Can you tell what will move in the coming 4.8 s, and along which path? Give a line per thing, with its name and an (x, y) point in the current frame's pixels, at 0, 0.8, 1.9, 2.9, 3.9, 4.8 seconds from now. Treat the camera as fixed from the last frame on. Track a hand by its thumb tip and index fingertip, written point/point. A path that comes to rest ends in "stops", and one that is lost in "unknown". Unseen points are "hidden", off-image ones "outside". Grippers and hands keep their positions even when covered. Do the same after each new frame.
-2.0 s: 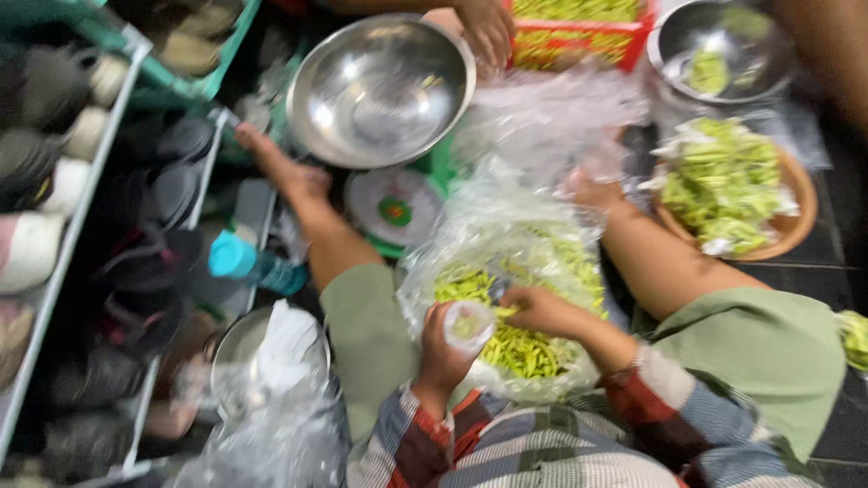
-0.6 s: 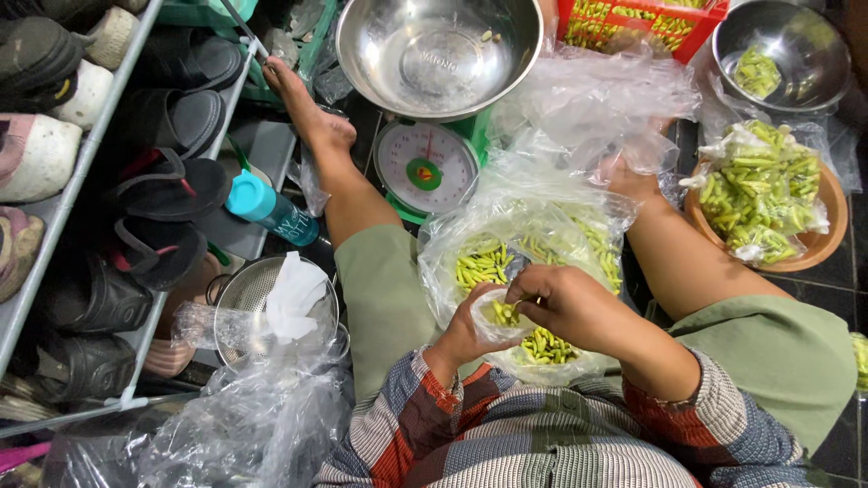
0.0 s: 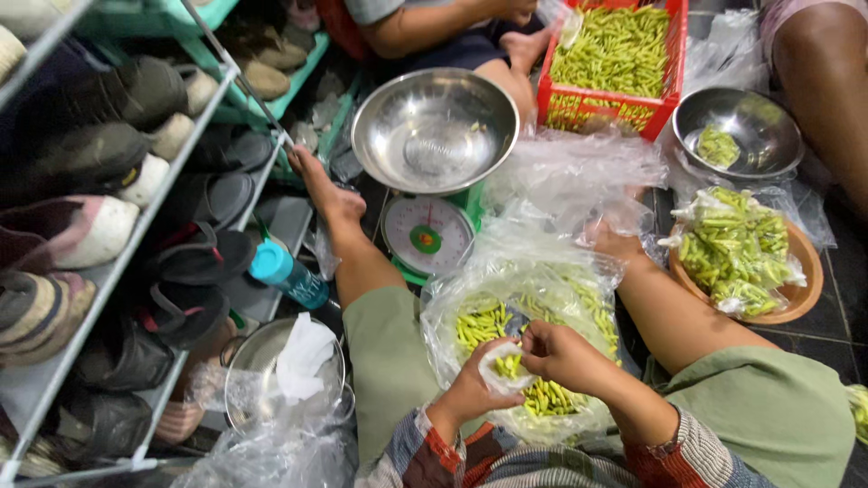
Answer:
small clear plastic bag of chilies: (506, 367) (514, 356) (496, 385) hidden (516, 365) (516, 340)
left hand: (523, 399)/(512, 341) (489, 346)/(495, 343) (517, 385)/(507, 349) (498, 368)/(507, 355) (476, 354)/(468, 365) (487, 360)/(493, 356)
right hand: (524, 359)/(527, 354) (522, 328)/(525, 339) (507, 395)/(499, 382) (539, 395)/(507, 385) (503, 395)/(495, 398) (492, 384)/(500, 369)

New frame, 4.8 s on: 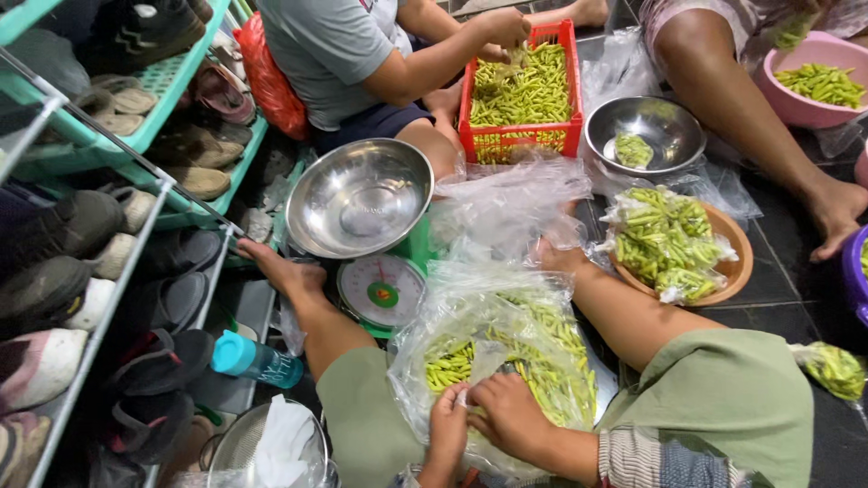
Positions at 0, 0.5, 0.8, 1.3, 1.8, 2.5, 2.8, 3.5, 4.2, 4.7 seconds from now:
small clear plastic bag of chilies: (481, 369) (468, 366) (467, 368) (465, 377) (490, 377) (529, 369) (637, 274) (750, 187) stops
left hand: (468, 395)/(472, 389) (478, 388)/(477, 385) (469, 388)/(471, 389) (461, 391)/(442, 365) (483, 388)/(487, 400) (511, 413)/(482, 368) (505, 416)/(489, 378) (500, 419)/(489, 383) (471, 399)/(451, 375) (475, 403)/(460, 382)
right hand: (467, 418)/(472, 401) (484, 380)/(486, 381) (484, 386)/(474, 382) (469, 399)/(479, 401) (486, 379)/(491, 384) (550, 337)/(549, 340) (678, 263)/(677, 260) (511, 335)/(513, 331) (498, 409)/(489, 398) (498, 378)/(490, 381)

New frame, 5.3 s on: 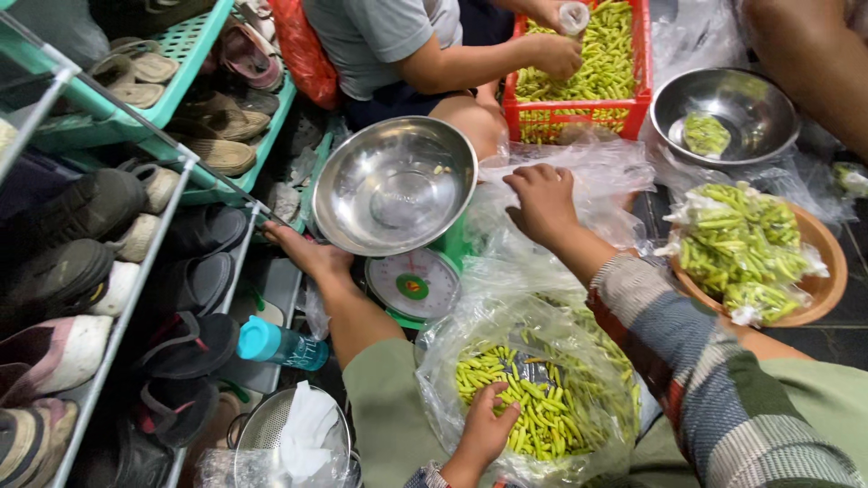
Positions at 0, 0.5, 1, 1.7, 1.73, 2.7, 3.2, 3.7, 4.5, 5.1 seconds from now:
small clear plastic bag: hidden (500, 309) (480, 357) (534, 357) (527, 360) (512, 369) (497, 381) (501, 396) stops
left hand: (515, 403)/(507, 385) (481, 376)/(480, 347) (495, 396)/(498, 381) (495, 399)/(495, 382) (489, 392)/(479, 367) (477, 411)/(473, 393) (484, 413)/(482, 406) (475, 400)/(481, 413) (492, 409)/(492, 401) (487, 400)/(489, 400)
right hand: (510, 206)/(508, 182) (506, 384)/(507, 383) (812, 226)/(839, 213) (554, 324)/(553, 326) (556, 318)/(558, 321) (516, 376)/(522, 379) (510, 396)/(518, 394) (504, 420)/(503, 414) (510, 396)/(509, 395) (511, 404)/(510, 401)

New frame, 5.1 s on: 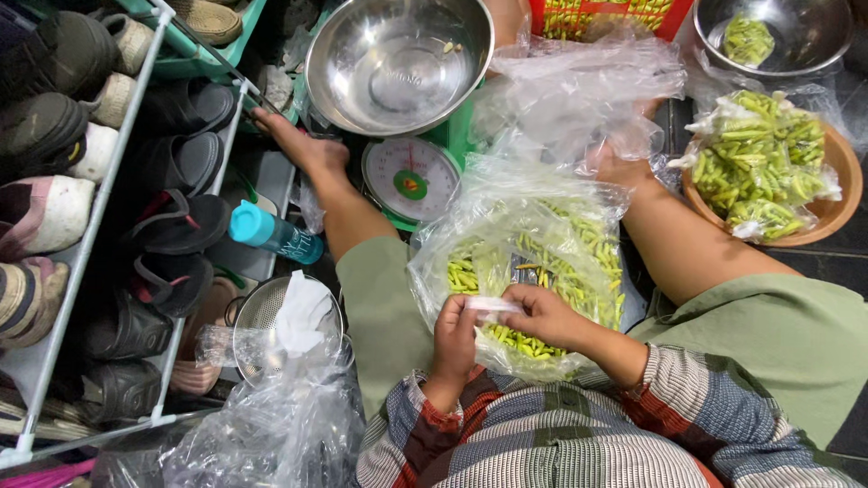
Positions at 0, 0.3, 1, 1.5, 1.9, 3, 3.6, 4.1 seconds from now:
small clear plastic bag: (491, 301) (498, 302) (508, 301) (471, 303) (481, 305) (481, 295) (492, 304) (484, 323)
handful of green chilies: hidden hidden hidden hidden hidden (551, 273) (489, 297) (485, 323)
left hand: (479, 308)/(481, 309) (484, 310)/(487, 319) (523, 346)/(496, 276) (482, 299)/(457, 262) (493, 310)/(476, 268) (493, 305)/(474, 265) (511, 320)/(492, 273) (507, 328)/(480, 279)
right hand: (503, 314)/(502, 311) (511, 299)/(509, 289) (518, 331)/(519, 318) (503, 312)/(501, 283) (506, 353)/(505, 309) (539, 288)/(538, 274) (494, 299)/(483, 290) (516, 268)/(504, 264)

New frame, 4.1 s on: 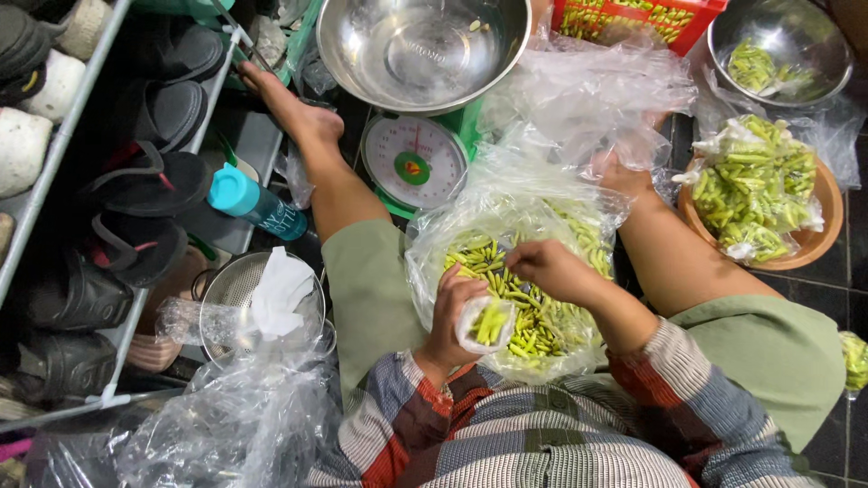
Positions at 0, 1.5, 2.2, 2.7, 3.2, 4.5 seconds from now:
small clear plastic bag: (486, 324) (490, 302) (491, 306) (493, 303) (494, 296) (487, 303)
handful of green chilies: hidden (546, 263) (491, 299) (490, 302) hidden hidden
left hand: (508, 331)/(485, 278) (512, 329)/(480, 255) (514, 333)/(476, 252) (514, 320)/(468, 257) (510, 315)/(470, 254) (479, 286)/(468, 259)
right hand: (517, 268)/(505, 263) (535, 281)/(524, 254) (511, 301)/(502, 299) (510, 294)/(508, 291) (508, 284)/(506, 279) (501, 345)/(507, 323)

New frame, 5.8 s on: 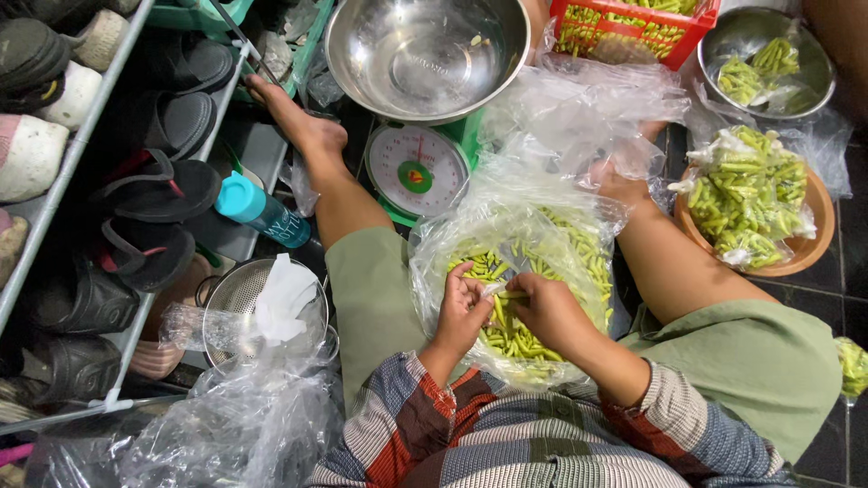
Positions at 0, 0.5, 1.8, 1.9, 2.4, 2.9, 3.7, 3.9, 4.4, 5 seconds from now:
small clear plastic bag: (499, 304) (486, 300) (500, 297) (502, 300) (507, 306) (490, 351) (524, 323) (498, 264) (515, 296) (495, 289)
left hand: (489, 296)/(469, 262) (478, 295)/(457, 263) (483, 299)/(468, 272) (484, 300)/(470, 274) (475, 302)/(468, 285) (537, 370)/(529, 292) (506, 333)/(502, 327) (496, 262)/(500, 258) (498, 307)/(501, 295) (472, 307)/(474, 295)
right hand: (512, 306)/(508, 290) (507, 299)/(490, 283) (508, 298)/(504, 286) (509, 295)/(508, 282) (533, 320)/(520, 260) (507, 353)/(512, 341) (551, 331)/(564, 327) (538, 328)/(528, 338) (533, 324)/(534, 317) (492, 328)/(496, 318)

